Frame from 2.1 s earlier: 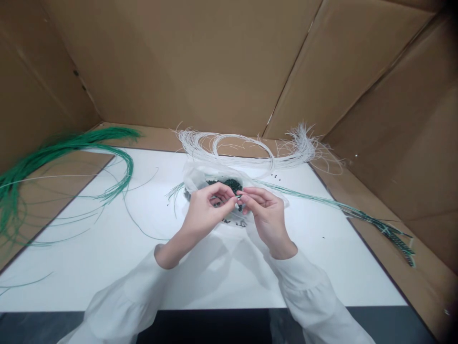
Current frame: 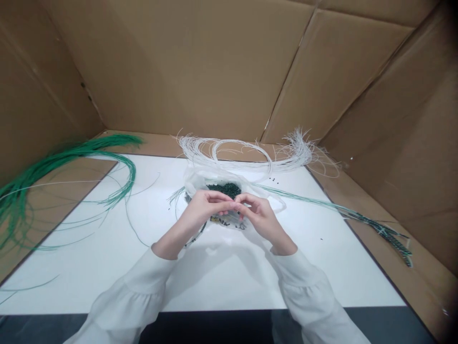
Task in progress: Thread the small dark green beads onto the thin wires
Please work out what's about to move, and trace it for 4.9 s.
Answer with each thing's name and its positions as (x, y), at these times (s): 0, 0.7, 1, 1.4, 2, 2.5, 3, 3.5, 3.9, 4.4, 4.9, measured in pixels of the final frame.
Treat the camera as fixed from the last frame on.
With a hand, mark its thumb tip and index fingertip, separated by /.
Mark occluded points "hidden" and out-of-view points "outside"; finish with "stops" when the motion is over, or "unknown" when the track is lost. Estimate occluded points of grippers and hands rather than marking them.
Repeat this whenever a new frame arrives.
thin wire strand with dark green beads: (203, 227) (222, 206) stops
left hand: (237, 204)/(235, 206) (224, 193)/(228, 198) (226, 207)/(229, 198) (228, 207)/(230, 199) (224, 211)/(229, 198) stops
right hand: (234, 205)/(234, 208) (246, 191)/(246, 195) (250, 188)/(251, 192) stops

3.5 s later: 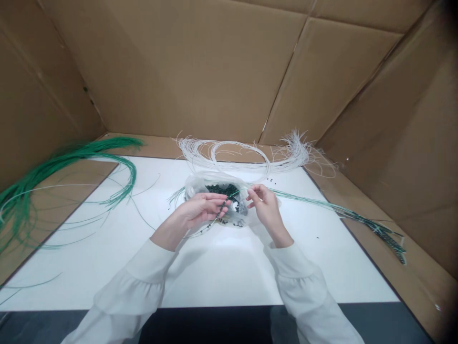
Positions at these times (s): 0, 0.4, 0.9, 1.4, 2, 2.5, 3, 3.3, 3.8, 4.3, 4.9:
thin wire strand with dark green beads: (221, 208) (221, 208) (221, 208) (220, 208) (220, 208) (220, 208) (220, 208) (220, 208) (220, 208) (225, 200) (216, 212)
left hand: (220, 213)/(227, 199) (220, 211)/(227, 198) (221, 210)/(227, 197) (219, 211)/(226, 196) (219, 211)/(226, 198) (221, 211)/(227, 199) (220, 211)/(227, 199) (221, 211)/(227, 199) (222, 208)/(227, 199) (227, 199)/(225, 203) (230, 198)/(228, 203)
right hand: (248, 189)/(249, 193) (248, 189)/(248, 193) (248, 189)/(249, 193) (249, 190)/(249, 193) (249, 189)/(249, 193) (249, 189)/(249, 193) (249, 189)/(249, 193) (249, 189)/(249, 193) (249, 189)/(249, 192) (243, 192)/(243, 196) (242, 193)/(237, 190)

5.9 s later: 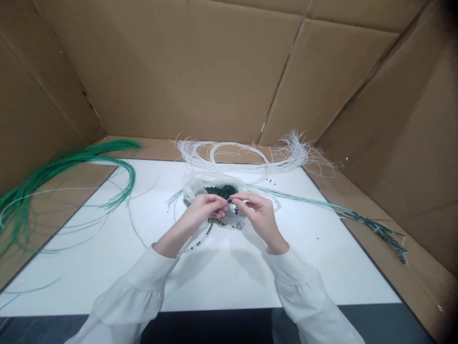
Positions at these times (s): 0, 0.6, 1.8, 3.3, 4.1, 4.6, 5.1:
thin wire strand with dark green beads: (213, 222) (214, 221) (229, 204) (217, 220) (221, 218) (222, 214) (220, 207)
left hand: (229, 202)/(229, 208) (233, 202)/(230, 206) (232, 203)/(235, 207) (234, 204)/(229, 193) (233, 204)/(237, 210) (228, 199)/(235, 207) (210, 220)/(212, 222)
right hand: (235, 201)/(230, 201) (236, 202)/(230, 203) (235, 201)/(233, 202) (233, 201)/(230, 207) (235, 198)/(233, 199) (237, 197)/(234, 197) (253, 187)/(250, 187)

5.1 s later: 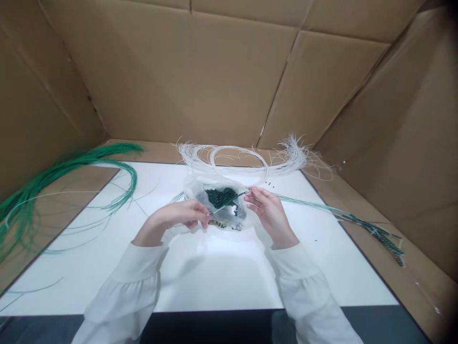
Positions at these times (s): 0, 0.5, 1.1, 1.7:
thin wire strand with dark green beads: (220, 208) (223, 191) (220, 198) (220, 193)
left hand: (210, 221)/(212, 223) (208, 194)/(211, 198) (213, 195)/(211, 200) (211, 188)/(208, 193)
right hand: (252, 189)/(250, 189) (252, 191)/(251, 187) (230, 203)/(225, 202) (229, 204)/(230, 193)

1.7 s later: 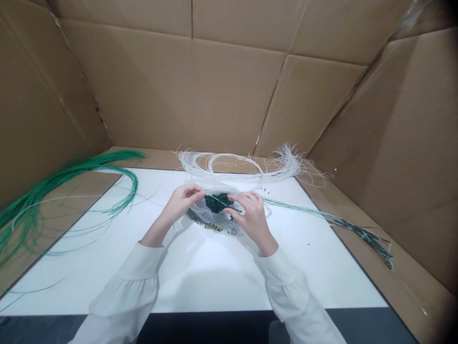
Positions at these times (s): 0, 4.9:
thin wire strand with dark green beads: (216, 198) (240, 158)
left hand: (208, 194)/(205, 198) (202, 161)/(212, 150)
right hand: (225, 209)/(226, 199) (255, 157)/(252, 159)

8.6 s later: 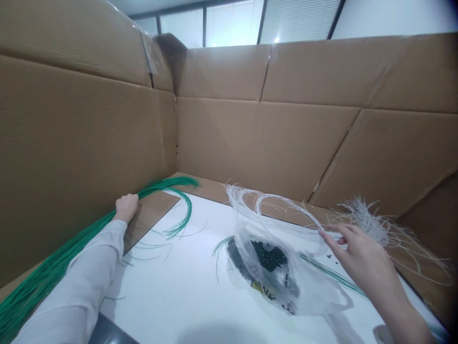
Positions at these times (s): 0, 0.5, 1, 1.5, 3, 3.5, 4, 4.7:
small bundle of green wires: (153, 190) (143, 178) (137, 119) (167, 134) (158, 194) (160, 255) (167, 242) (172, 238)
left hand: (140, 202)/(135, 201) (138, 175)/(135, 178) (124, 113)/(126, 122) (161, 131)/(155, 143) (80, 204)/(69, 201) unknown
right hand: (324, 232)/(324, 232) (324, 232)/(323, 233) (319, 232)/(316, 232) (163, 156)/(174, 129) (195, 145)/(193, 153) (190, 204)/(191, 200) (182, 236)/(181, 237) (188, 235)/(184, 233)

